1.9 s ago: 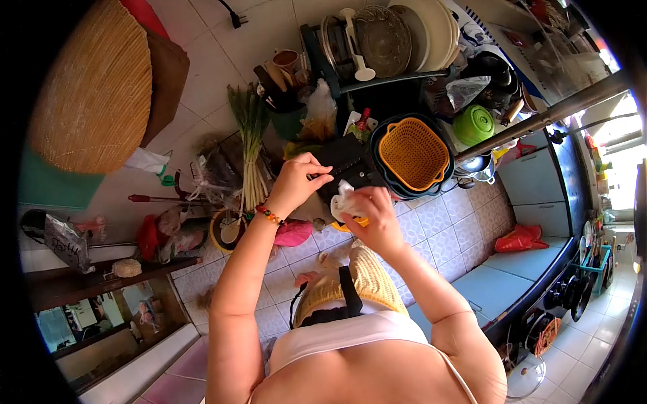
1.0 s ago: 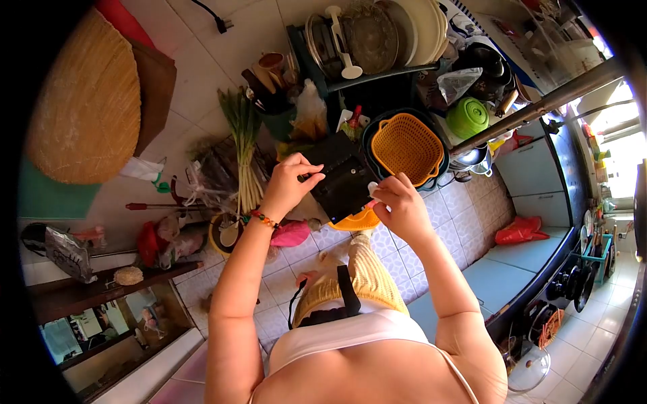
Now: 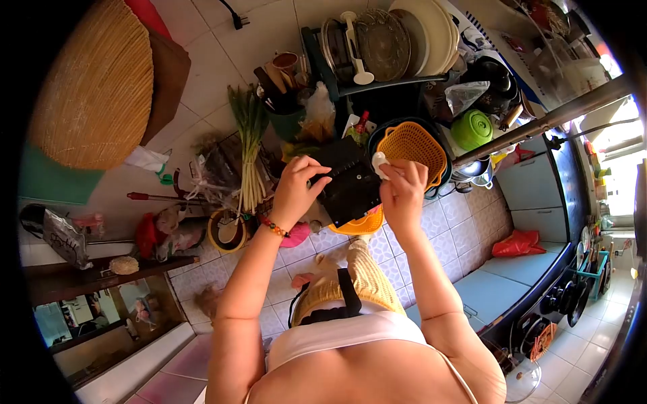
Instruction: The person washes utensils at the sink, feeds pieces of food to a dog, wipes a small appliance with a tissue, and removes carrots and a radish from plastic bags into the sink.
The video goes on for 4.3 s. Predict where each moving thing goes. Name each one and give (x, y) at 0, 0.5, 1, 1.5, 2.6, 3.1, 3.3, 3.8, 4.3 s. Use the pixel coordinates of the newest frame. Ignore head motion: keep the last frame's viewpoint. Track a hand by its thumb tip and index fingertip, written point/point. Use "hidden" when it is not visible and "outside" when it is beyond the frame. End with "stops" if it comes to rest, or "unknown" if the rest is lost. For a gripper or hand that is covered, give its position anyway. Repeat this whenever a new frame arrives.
white tissue: (380, 164) (361, 166) (320, 190) (337, 179) (342, 138) (345, 151) (341, 144) (325, 151) (313, 186)
left hand: (328, 179)/(326, 170) (343, 221)/(345, 206) (350, 233)/(342, 211) stops
right hand: (385, 184)/(379, 169) (371, 168)/(367, 161) (334, 189)/(321, 192) (350, 180)/(344, 181) (352, 146)/(346, 138) (357, 152)/(354, 143) (352, 144)/(344, 133) (338, 162)/(322, 155) (337, 182)/(320, 185)

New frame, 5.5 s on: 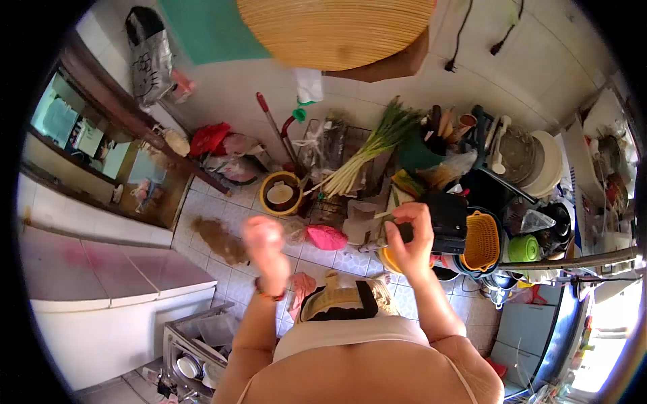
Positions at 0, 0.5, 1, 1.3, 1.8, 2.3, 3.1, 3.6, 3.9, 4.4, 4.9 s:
small black box-shaped appliance: (437, 222) (423, 223) (436, 217) (445, 218) (456, 218) (520, 305) outside (554, 383) (579, 376) (579, 368) (576, 367)
left hand: (265, 239)/(273, 229) (236, 185)/(207, 174) (308, 205)/(302, 181) (346, 258)/(350, 240) (381, 266)/(383, 247) (380, 280)/(375, 272) (503, 377)/(503, 370) (555, 352)/(557, 348) (563, 344)/(564, 339) (574, 342)/(576, 336) (576, 341)/(577, 334)
right hand: (389, 226)/(400, 216) (386, 231)/(396, 217) (412, 247)/(423, 238) (439, 237)/(450, 232) (443, 216)/(453, 229) (527, 303)/(517, 322) outside (558, 386)/(552, 389) (583, 377)/(577, 383) (582, 369)/(578, 373) (582, 365)/(578, 370)

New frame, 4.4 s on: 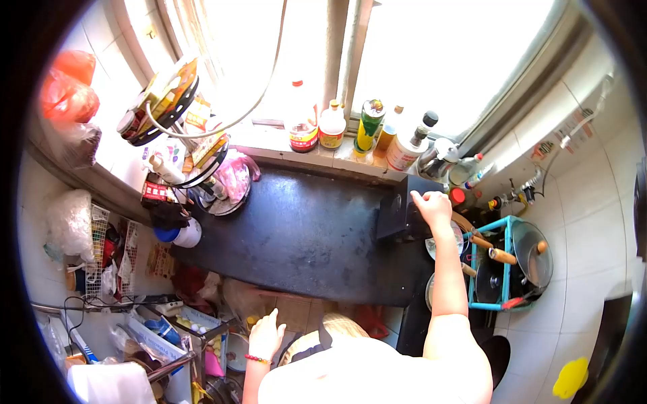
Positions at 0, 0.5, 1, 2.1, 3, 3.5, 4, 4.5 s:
small black box-shaped appliance: (406, 210) (405, 190) hidden hidden hidden hidden hidden hidden
left hand: (285, 328)/(274, 311) (286, 310)/(273, 296) (254, 379)/(240, 372) outside unknown
right hand: (414, 195)/(423, 202) (409, 167)/(420, 175) (247, 272)/(242, 262) outside unknown

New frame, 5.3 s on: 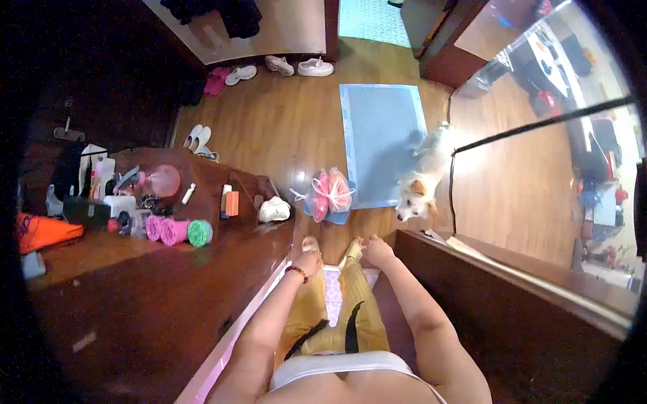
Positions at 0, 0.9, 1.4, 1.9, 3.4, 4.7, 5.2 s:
red radish in plastic bag: (319, 197) (320, 199) (309, 193) (296, 224) outside outside outside
clear plastic carrot bag: (339, 191) (337, 188) (328, 180) (318, 216) outside outside outside
left hand: (319, 260)/(320, 253) (298, 197)/(297, 194) (315, 210)/(316, 214) (305, 250)/(305, 251) outside outside outside
right hand: (365, 250)/(366, 245) (349, 190)/(352, 190) (339, 185)/(339, 192) (316, 245)/(322, 251) outside stops

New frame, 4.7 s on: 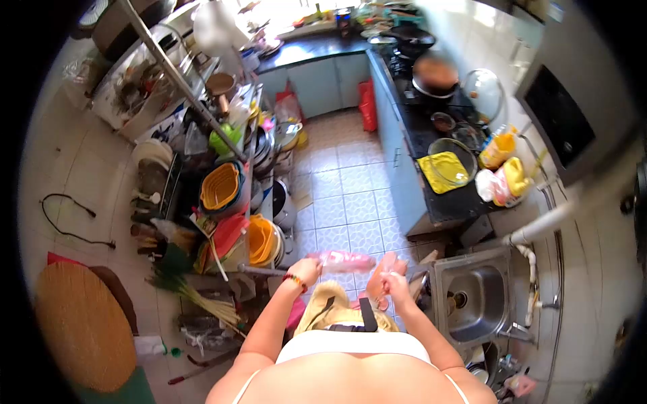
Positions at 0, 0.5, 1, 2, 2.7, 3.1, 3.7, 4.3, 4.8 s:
red radish in plastic bag: (344, 263) (360, 207) (380, 223) (388, 227) stops
clear plastic carrot bag: (382, 281) (396, 187) (415, 222) (428, 215) (406, 205) (377, 200) (391, 241) (440, 286) (423, 278)
orange carrot: hidden hidden hidden hidden (398, 210) (366, 204) hidden hidden hidden
orange carrot: hidden hidden hidden hidden (402, 202) (376, 201) hidden hidden hidden
left hand: (321, 267)/(317, 272) (358, 210)/(357, 215) (379, 224)/(378, 226) (411, 223)/(413, 221) (400, 186)/(404, 183) (367, 180)/(374, 176) (378, 186)/(381, 186) (427, 276)/(445, 271) (415, 281)/(435, 268)
right hand: (385, 273)/(384, 282) (398, 200)/(392, 211) (406, 232)/(401, 236) (464, 221)/(451, 221) (435, 204)/(437, 204) (403, 196)/(407, 193) (406, 262)/(409, 262) (442, 315)/(447, 309) (391, 253)/(387, 251)

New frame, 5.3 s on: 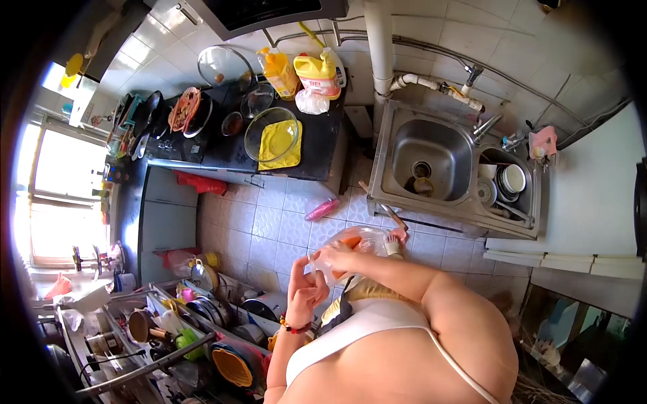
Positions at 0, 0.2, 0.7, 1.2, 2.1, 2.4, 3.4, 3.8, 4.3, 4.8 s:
clear plastic carrot bag: (352, 249) (341, 260) (329, 263) (349, 231) (333, 219) (341, 228) (329, 260) (341, 247) (335, 270) (357, 340)
orange carrot: (348, 243) (341, 253) (342, 258) (441, 175) (428, 170) (428, 170) (428, 170) (428, 170) (428, 170) hidden
orange carrot: hidden hidden hidden (344, 221) (334, 229) (333, 241) (329, 276) (419, 164) (431, 159) hidden
left hand: (315, 287)/(319, 254) (297, 287)/(307, 263) (293, 282)/(304, 258) (303, 242)/(312, 227) (316, 260)/(316, 240) (335, 283)/(313, 245) (285, 257)/(294, 253) (305, 284)/(312, 278) (331, 305)/(331, 303) (388, 343)/(374, 344)
right hand: (329, 267)/(327, 262) (334, 282)/(332, 278) (343, 263)/(338, 255) (468, 178)/(463, 176) (359, 227)/(349, 232) (316, 255)/(326, 267) (333, 281)/(328, 272) (451, 164)/(445, 162) (427, 154)/(428, 159) (353, 326)/(361, 331)

